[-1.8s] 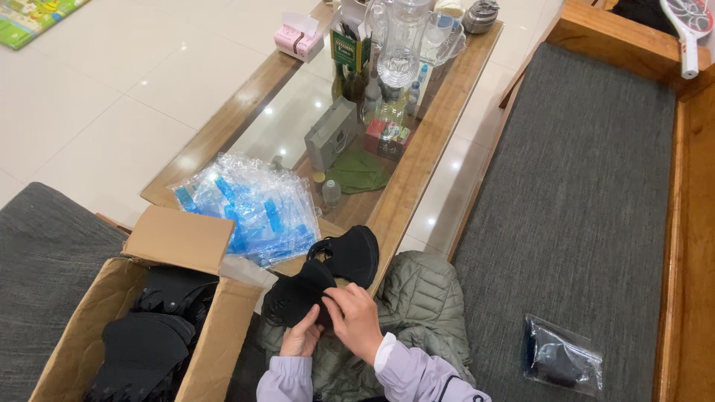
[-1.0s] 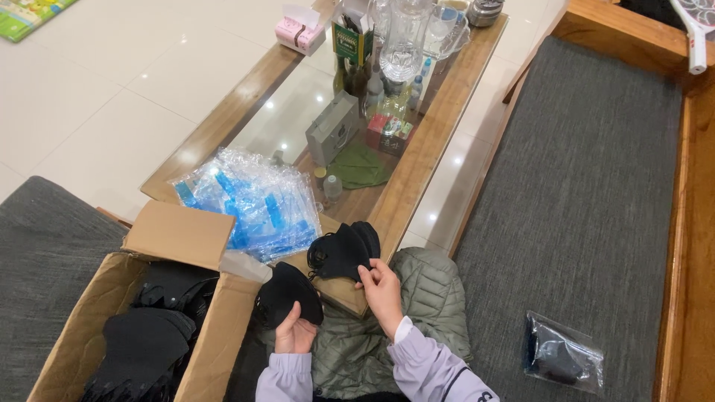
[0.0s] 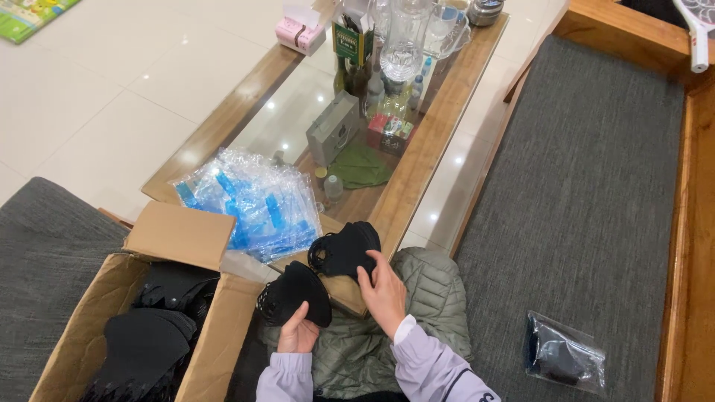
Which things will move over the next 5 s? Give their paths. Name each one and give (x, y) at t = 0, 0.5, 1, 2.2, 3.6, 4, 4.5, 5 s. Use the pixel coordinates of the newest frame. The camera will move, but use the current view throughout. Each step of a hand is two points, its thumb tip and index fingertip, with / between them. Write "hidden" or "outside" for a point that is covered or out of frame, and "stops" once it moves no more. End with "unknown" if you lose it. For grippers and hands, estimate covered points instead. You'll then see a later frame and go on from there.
stack of black face masks: (296, 295) (304, 298) (306, 306) (300, 296) (295, 297) (294, 299) (297, 294) (308, 299)
left hand: (306, 306)/(314, 292) (317, 309)/(320, 298) (323, 313)/(321, 296) (315, 306)/(316, 292) (300, 306)/(315, 293) (299, 307)/(317, 295) (304, 301)/(319, 289) (320, 308)/(317, 290)
right hand: (362, 271)/(370, 254) (324, 284)/(328, 255) (321, 290)/(316, 275) (341, 290)/(335, 282) (362, 273)/(369, 255) (361, 275)/(368, 256) (366, 268)/(370, 252) (335, 283)/(336, 259)

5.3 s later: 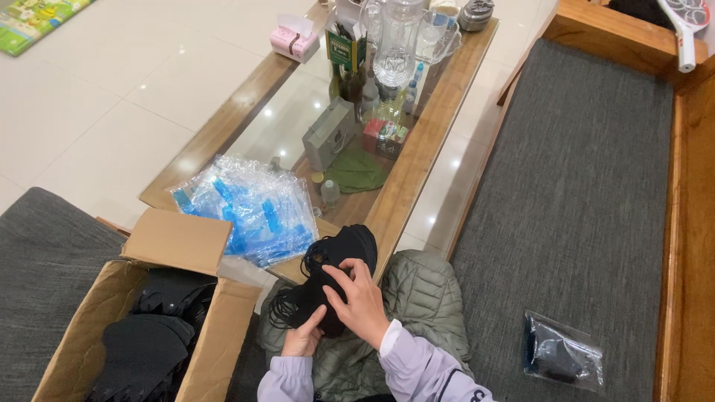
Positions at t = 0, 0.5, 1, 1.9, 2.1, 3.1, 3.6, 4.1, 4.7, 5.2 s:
stack of black face masks: (307, 304) (305, 308) (290, 298) (288, 298) (292, 296) (295, 296) (297, 293) stops
left hand: (320, 310)/(323, 303) (322, 314)/(322, 302) (307, 302)/(303, 288) (297, 305)/(308, 290) (301, 307)/(311, 292) (301, 305)/(310, 292) (305, 303)/(315, 289) (305, 306)/(316, 292) stops
right hand: (328, 289)/(327, 268) (324, 294)/(323, 288) (324, 309)/(324, 298) (367, 271)/(369, 256) (365, 271)/(371, 250) (363, 269)/(364, 249) unknown

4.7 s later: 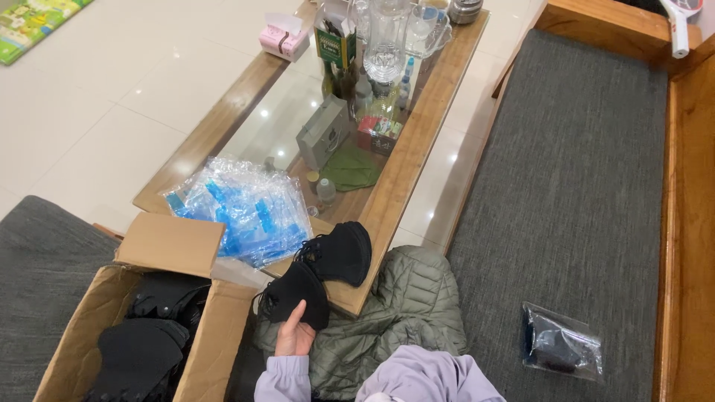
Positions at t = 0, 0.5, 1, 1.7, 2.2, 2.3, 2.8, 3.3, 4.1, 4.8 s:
left hand: (302, 306)/(307, 294) (304, 305)/(308, 297) (302, 307)/(303, 293) (314, 311)/(314, 297) (320, 313)/(316, 296) (317, 312)/(313, 297) (315, 311)/(307, 291) (293, 308)/(303, 294) (300, 309)/(308, 295) (302, 312)/(302, 295)

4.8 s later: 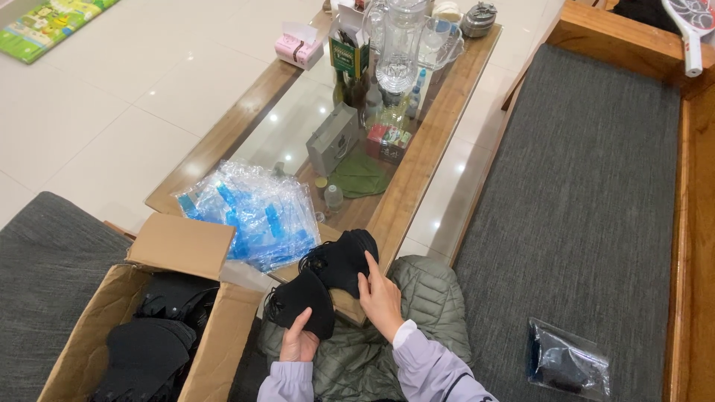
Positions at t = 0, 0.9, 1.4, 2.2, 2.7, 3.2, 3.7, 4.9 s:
left hand: (308, 313)/(308, 296) (312, 308)/(313, 289) (311, 307)/(310, 292) (327, 312)/(321, 295) (320, 311)/(311, 290) (303, 308)/(314, 295) (313, 311)/(318, 295) (315, 309)/(313, 290)
right hand: (362, 278)/(368, 253) (363, 275)/(370, 252) (362, 273)/(371, 248) (329, 294)/(331, 288) (337, 306)/(335, 296) (361, 277)/(362, 266) (363, 280)/(368, 252) (361, 280)/(363, 255)

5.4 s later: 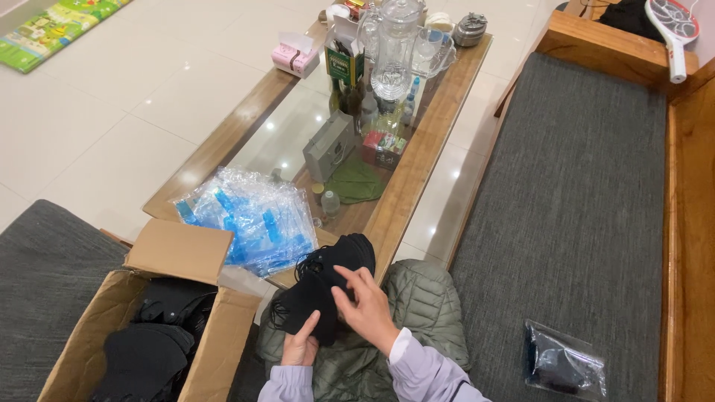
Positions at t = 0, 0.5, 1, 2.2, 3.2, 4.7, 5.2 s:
stack of black face masks: (305, 307) (309, 310) (297, 307) (290, 307) (302, 306) (305, 305) (312, 307)
left hand: (316, 317)/(310, 298) (325, 320)/(319, 303) (313, 314)/(307, 297) (301, 316)/(303, 299) (310, 315)/(315, 307) (317, 313)/(312, 294) (323, 318)/(326, 318)
right hand: (337, 293)/(337, 270) (328, 297)/(327, 283) (326, 318)/(326, 308) (364, 279)/(368, 264) (358, 285)/(362, 263) (352, 283)/(358, 261) (328, 295)/(324, 280)

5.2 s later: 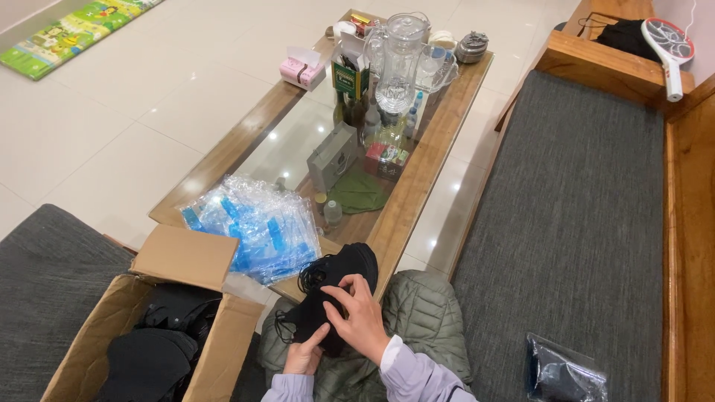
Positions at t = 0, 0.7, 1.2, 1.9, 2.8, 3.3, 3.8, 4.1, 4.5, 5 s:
stack of black face masks: (312, 317) (298, 315) (304, 315) (289, 316) (299, 314) (300, 313) (301, 313) (304, 314) (315, 319) (313, 322)
black face mask: hidden hidden (319, 299) (338, 274) (342, 272) (343, 271) (343, 271) (343, 272) (347, 267) (347, 267)
left hand: (323, 329)/(325, 329) (313, 323)/(311, 311) (319, 327)/(318, 313) (301, 327)/(304, 312) (307, 322)/(315, 308) (308, 321)/(313, 305) (310, 321)/(317, 308) (317, 323)/(318, 306) (329, 329)/(322, 310) (329, 330)/(325, 315)
right hand: (328, 306)/(325, 291) (328, 328)/(327, 319) (336, 319)/(331, 313) (365, 288)/(363, 284) (356, 291)/(362, 270) (357, 292)/(362, 271) (357, 291)/(362, 270) (360, 290)/(365, 270) (334, 306)/(334, 285) (331, 311)/(336, 306)

